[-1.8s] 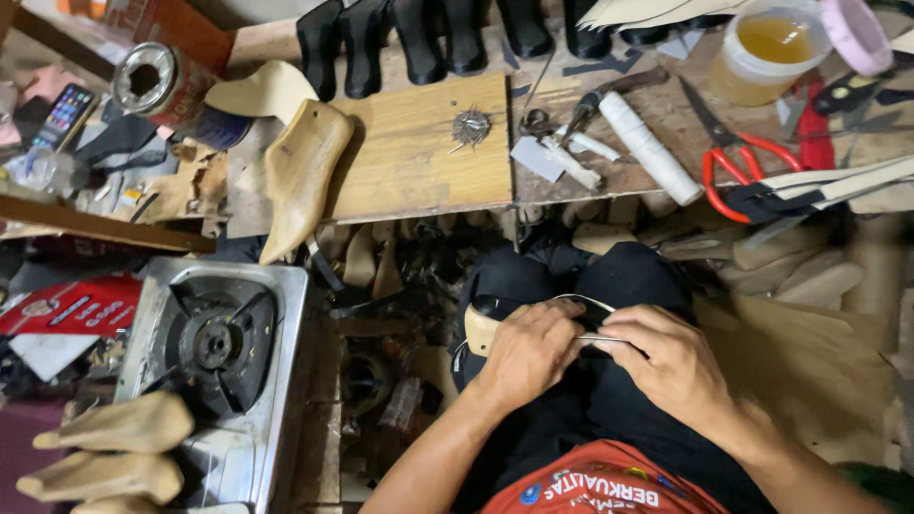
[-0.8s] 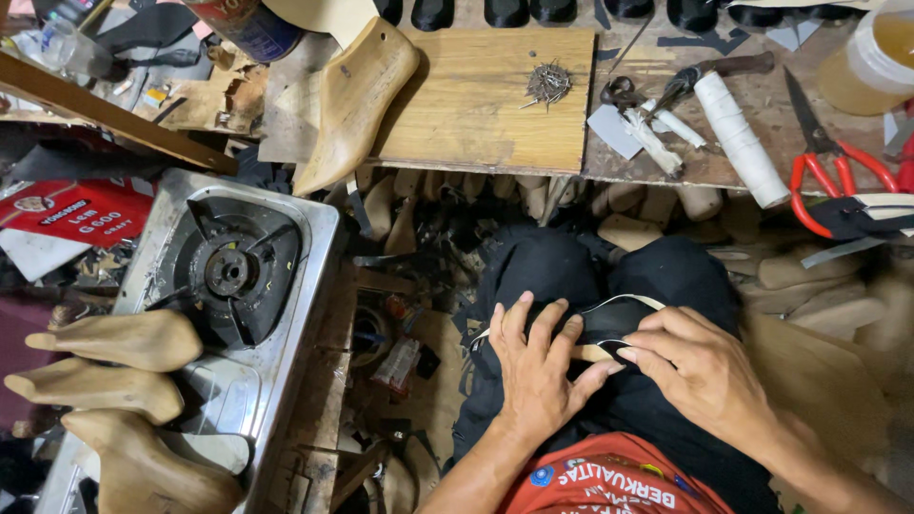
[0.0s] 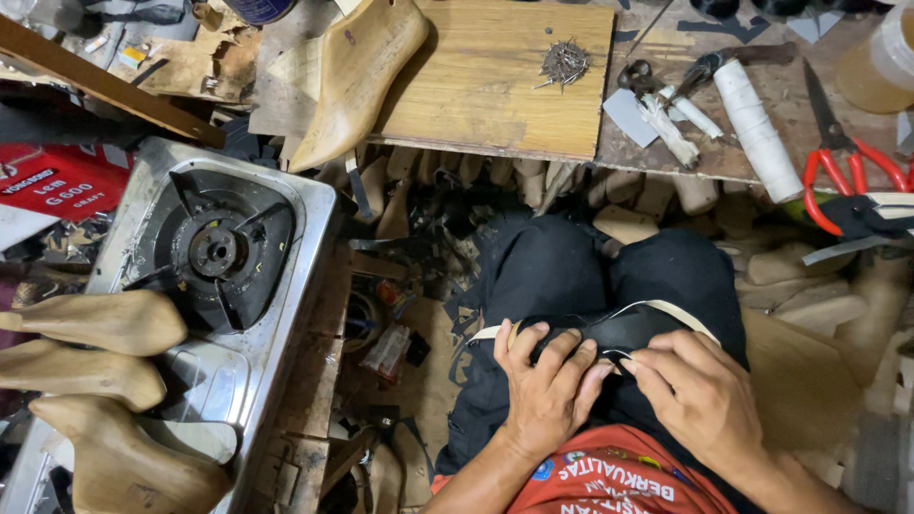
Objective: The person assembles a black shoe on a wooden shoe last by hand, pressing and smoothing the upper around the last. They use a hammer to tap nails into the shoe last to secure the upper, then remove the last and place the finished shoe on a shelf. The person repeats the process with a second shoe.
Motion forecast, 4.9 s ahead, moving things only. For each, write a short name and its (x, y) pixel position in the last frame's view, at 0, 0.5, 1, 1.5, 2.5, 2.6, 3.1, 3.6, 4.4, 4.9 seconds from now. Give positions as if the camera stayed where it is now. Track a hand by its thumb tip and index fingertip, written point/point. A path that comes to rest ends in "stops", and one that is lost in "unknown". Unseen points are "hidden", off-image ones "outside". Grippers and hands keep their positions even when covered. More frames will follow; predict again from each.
black shoe on a wooden last: (603, 334) (612, 343) (605, 345) (633, 336) (642, 289) (633, 289) (631, 291) (695, 323) (652, 369) (641, 356)
hammer with white wrapped handle: (751, 120) (751, 120) (751, 120) (751, 120) (784, 408) (719, 370) (700, 339) (778, 118) (853, 129) (853, 129)
left hand: (607, 370)/(594, 344) (594, 385)/(598, 363) (593, 396)/(614, 370) (582, 369)/(621, 339) (588, 320)/(605, 300) (587, 319)/(603, 299) (589, 324)/(595, 301) (692, 342)/(688, 280) (676, 341)/(673, 322) (645, 325)/(641, 314)
right hand: (635, 369)/(640, 358) (637, 378)/(643, 367) (627, 371)/(642, 308) (702, 224)/(727, 201) (720, 402)/(714, 384) (668, 361)/(671, 348) (688, 362)/(693, 340) (759, 154)/(775, 111) (697, 303)/(681, 298) (686, 194)/(693, 174)

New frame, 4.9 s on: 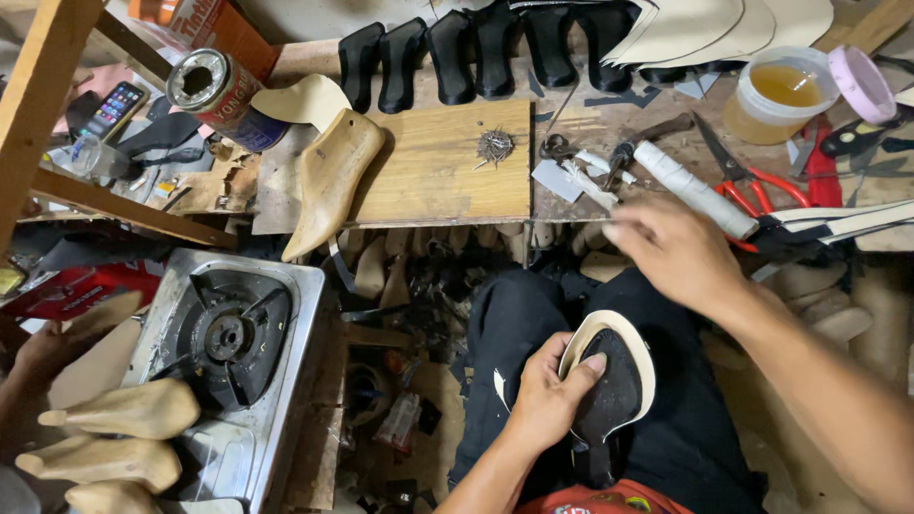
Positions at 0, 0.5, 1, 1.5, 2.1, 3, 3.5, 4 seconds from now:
black shoe on a wooden last: (607, 388) (587, 370) (592, 379) (634, 403) (645, 414) (640, 412) (653, 414) (618, 412)
pincers with white wrapped handles: (581, 168) (567, 148) (647, 192) (685, 381) (708, 388) (685, 393) (703, 403) (678, 402)
left hand: (603, 357)/(602, 348) (581, 325)/(586, 312) (591, 333)/(590, 308) (635, 372)/(635, 337) (646, 392)/(645, 352) (640, 387)/(644, 337) (642, 389)/(647, 345) (631, 351)/(625, 347)
right hand: (614, 235)/(620, 217) (583, 161)/(595, 168) (662, 219)/(667, 221) (703, 403)/(689, 404) (707, 396)/(696, 406) (678, 402)/(686, 397) (687, 416)/(715, 442) (657, 406)/(680, 425)

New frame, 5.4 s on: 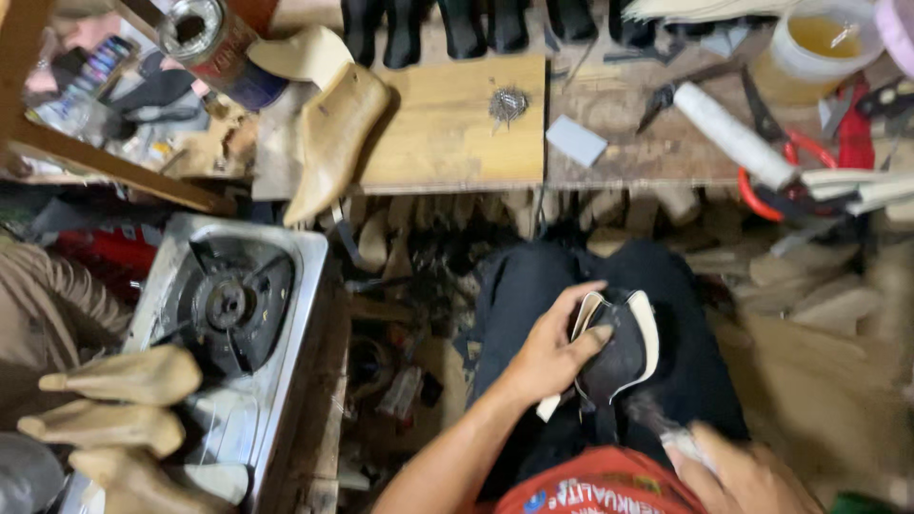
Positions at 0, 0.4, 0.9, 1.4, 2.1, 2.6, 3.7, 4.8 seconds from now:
black shoe on a wooden last: (614, 360) (617, 334) (603, 349) (609, 400) (620, 413) (628, 415) (633, 306) (618, 306)
pincers with white wrapped handles: (678, 443) (715, 473) (715, 473) (715, 473) (715, 473) (715, 473) (702, 396) (682, 328)
left hand: (608, 332)/(605, 285) (587, 279)/(592, 230) (560, 316)/(561, 306) (567, 378)/(578, 354) (571, 372)/(603, 367) (557, 390)/(678, 451) (615, 337)/(629, 299) (609, 338)/(633, 306)
right hand: (677, 455)/(691, 446) (712, 397)/(701, 377) (681, 461)/(680, 421) (671, 377)/(652, 358) (676, 391)/(673, 380) (686, 384)/(672, 379) (702, 415)/(700, 401) (671, 339)/(658, 322)

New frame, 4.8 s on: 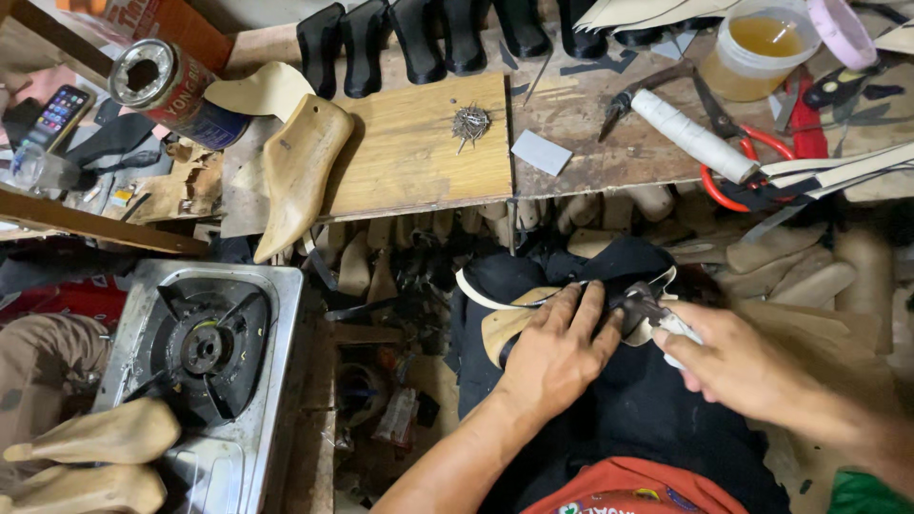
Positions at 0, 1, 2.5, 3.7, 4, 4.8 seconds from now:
black shoe on a wooden last: (600, 311) (621, 296) (611, 320) (619, 311) (620, 310) (585, 320)
pincers with white wrapped handles: (665, 326) (660, 317) (628, 371) (677, 369) (672, 351) (684, 349)
left hand: (595, 343)/(615, 309) (599, 329)/(607, 305) (597, 352)/(599, 305) (592, 328)/(592, 277) (594, 320)/(593, 270) (638, 330)/(632, 272)
right hand: (656, 338)/(642, 321) (658, 316)/(650, 322) (641, 398)/(636, 344) (645, 355)/(647, 341) (655, 340)/(652, 335) (674, 349)/(662, 363)

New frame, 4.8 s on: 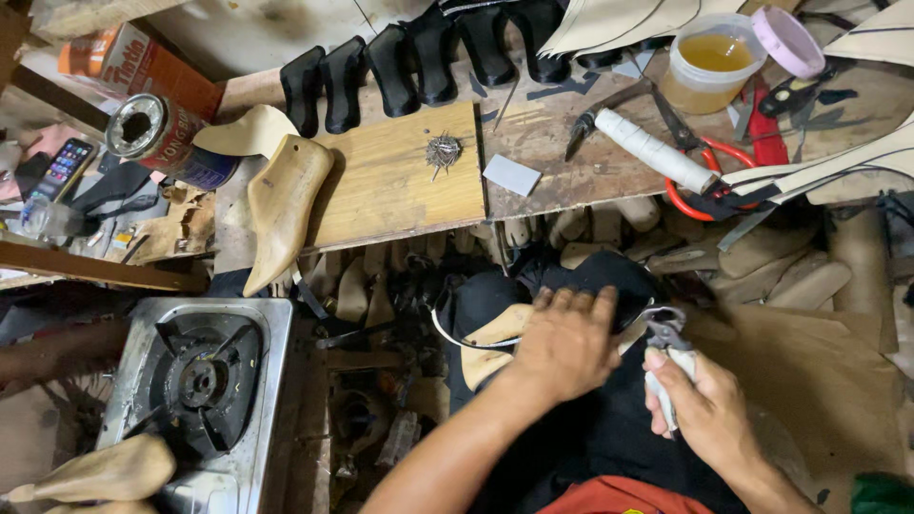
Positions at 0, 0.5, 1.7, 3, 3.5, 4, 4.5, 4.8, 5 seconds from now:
black shoe on a wooden last: (564, 336) (557, 305) (564, 321) (566, 321) (562, 320) (562, 319) (620, 367) (579, 347) (574, 348)
pincers with white wrapped handles: (667, 360) (638, 385) (558, 407) (601, 388) (576, 377) (602, 356) (734, 339) (687, 470) (680, 470)
left hand: (616, 343)/(605, 286) (499, 333)/(477, 282) (526, 371)/(524, 334) (524, 366)/(525, 326) (521, 366)/(525, 323) (521, 374)/(522, 318) (489, 363)/(510, 322) (513, 326)/(515, 297) (512, 324)/(510, 293)
right hand: (656, 360)/(648, 375) (630, 394)/(613, 389) (562, 423)/(561, 395) (586, 394)/(590, 380) (577, 397)/(591, 395) (603, 365)/(609, 369) (692, 364)/(680, 333) (641, 416)/(658, 397) (637, 419)/(655, 402)

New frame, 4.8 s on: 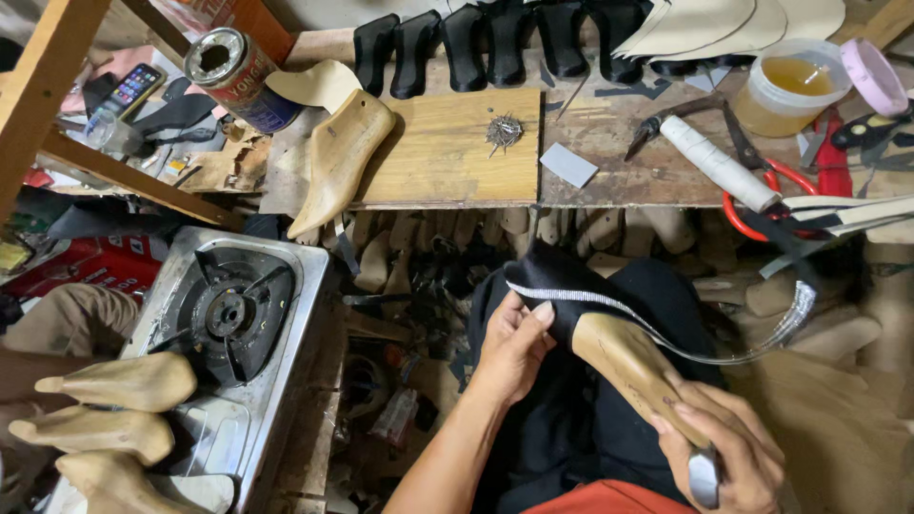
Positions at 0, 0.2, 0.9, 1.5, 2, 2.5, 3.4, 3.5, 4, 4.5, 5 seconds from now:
black shoe on a wooden last: (607, 343) (603, 342) (562, 335) (645, 389) (623, 374) (597, 366) (594, 332) (584, 330) (584, 330) (589, 344) (635, 379)
pincers with white wrapped handles: (703, 474) (695, 474) (675, 380) (705, 422) (678, 398) (597, 201) (545, 116) (545, 115) (542, 103) (666, 297) (701, 388)
left hand: (546, 310)/(552, 284) (546, 307)/(548, 278) (555, 332)/(554, 283) (661, 409)/(634, 332) (639, 400)/(617, 333) (610, 372)/(600, 330) (592, 316)/(565, 257) (540, 240)/(522, 198) (517, 126)/(509, 104) (590, 303)/(561, 255) (647, 393)/(643, 331)
right hand: (661, 416)/(685, 399) (656, 419)/(681, 404) (655, 391)/(644, 374) (702, 441)/(694, 446) (663, 395)/(656, 370) (613, 213)/(606, 207) (558, 115)/(558, 108) (562, 115)/(559, 108) (571, 111)/(562, 102) (648, 312)/(652, 324) (684, 402)/(685, 403)

